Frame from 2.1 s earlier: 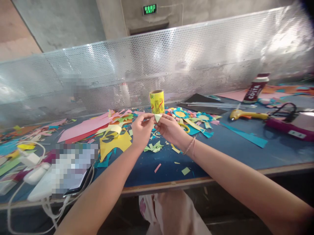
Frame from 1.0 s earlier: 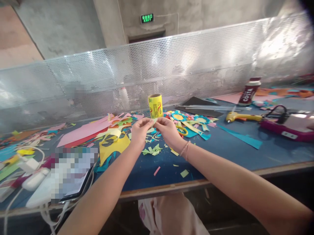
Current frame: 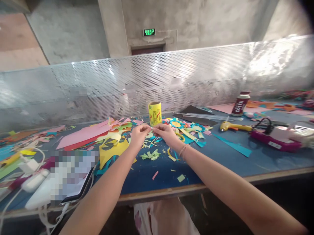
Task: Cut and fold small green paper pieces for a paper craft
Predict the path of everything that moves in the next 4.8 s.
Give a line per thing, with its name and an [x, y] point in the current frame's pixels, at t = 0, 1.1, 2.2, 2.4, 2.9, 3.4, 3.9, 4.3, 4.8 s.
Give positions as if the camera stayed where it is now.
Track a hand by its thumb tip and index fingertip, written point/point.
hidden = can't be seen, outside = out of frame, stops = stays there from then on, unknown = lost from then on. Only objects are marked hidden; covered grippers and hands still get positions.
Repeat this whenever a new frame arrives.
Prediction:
small light green paper piece: [152, 128] [151, 129] [151, 130] [149, 128] [143, 125] [138, 123] stops
red-handled scissors: hidden hidden [167, 139] [167, 139] [167, 136] [155, 134] stops
left hand: [152, 128]/[151, 129] [153, 131]/[150, 130] [152, 131]/[151, 133] [151, 130]/[149, 130] [145, 127]/[144, 126] [140, 122]/[138, 124] stops
right hand: [152, 129]/[153, 131] [154, 128]/[153, 131] [156, 127]/[153, 128] [162, 126]/[159, 125] [166, 136]/[169, 140] [151, 135]/[153, 136] stops

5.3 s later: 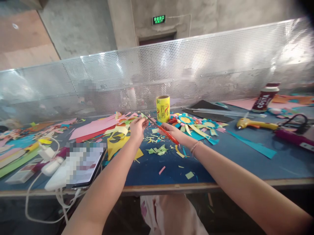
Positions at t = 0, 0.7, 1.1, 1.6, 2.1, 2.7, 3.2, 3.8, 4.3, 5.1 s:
small light green paper piece: [145, 117] [149, 118] [151, 120] [158, 126] [160, 126] [160, 126] [159, 126] hidden hidden hidden
red-handled scissors: [161, 129] [163, 129] [173, 129] hidden hidden [177, 135] stops
left hand: [147, 118]/[145, 118] [150, 119]/[148, 120] [152, 121]/[152, 121] [160, 127]/[160, 126] [163, 128]/[159, 128] [165, 128]/[159, 127] [159, 126]/[161, 126] [158, 128]/[159, 127] [157, 127]/[158, 128] [156, 129]/[165, 114]
right hand: [157, 131]/[163, 132] [158, 128]/[163, 131] [172, 130]/[177, 125] [163, 126]/[158, 125] [161, 126]/[162, 126] [162, 124]/[164, 129] [162, 127]/[161, 127] stops

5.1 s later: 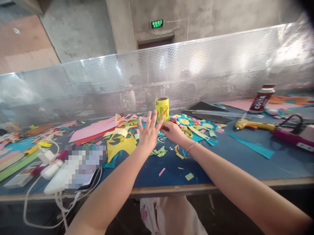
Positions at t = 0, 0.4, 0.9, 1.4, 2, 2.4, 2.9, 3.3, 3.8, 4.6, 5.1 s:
small light green paper piece: hidden hidden hidden [164, 121] [166, 122] [167, 123] [167, 124] [167, 124] [165, 128] [161, 126] [159, 128]
left hand: [155, 130]/[165, 115] [155, 130]/[165, 116] [155, 130]/[164, 116] [154, 130]/[162, 117] [161, 134]/[167, 127] [164, 136]/[170, 131] [166, 137]/[171, 131] [165, 137]/[171, 132] [167, 132]/[166, 129] [162, 129]/[159, 127] [159, 127]/[158, 127]
right hand: [161, 129]/[161, 131] [161, 129]/[161, 131] [162, 129]/[161, 130] [168, 124]/[163, 121] [168, 120]/[170, 126] [168, 123]/[172, 128] [169, 123]/[172, 125] [169, 123]/[172, 126] [164, 126]/[165, 128] [162, 128]/[160, 125] [161, 127]/[159, 126]

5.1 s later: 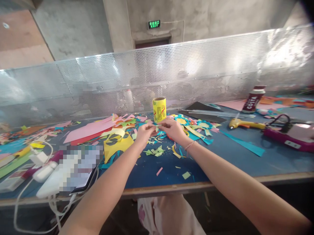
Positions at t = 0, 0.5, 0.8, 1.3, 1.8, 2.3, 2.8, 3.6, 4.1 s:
right hand: [159, 127]/[157, 126] [159, 126]/[157, 128] [160, 127]/[155, 128] [162, 127]/[156, 129] [163, 124]/[160, 125] [158, 125]/[161, 131] [160, 128]/[158, 122] [161, 125]/[159, 127] [161, 124]/[160, 126]

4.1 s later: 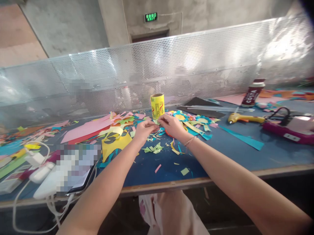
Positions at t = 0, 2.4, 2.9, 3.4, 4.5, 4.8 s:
small light green paper piece: [156, 122] [147, 120] [143, 119] [143, 119] [144, 119] [146, 119]
red-handled scissors: [168, 133] hidden [159, 125] [158, 125] [158, 125] [161, 123]
left hand: [159, 126]/[156, 125] [149, 120]/[146, 122] stops

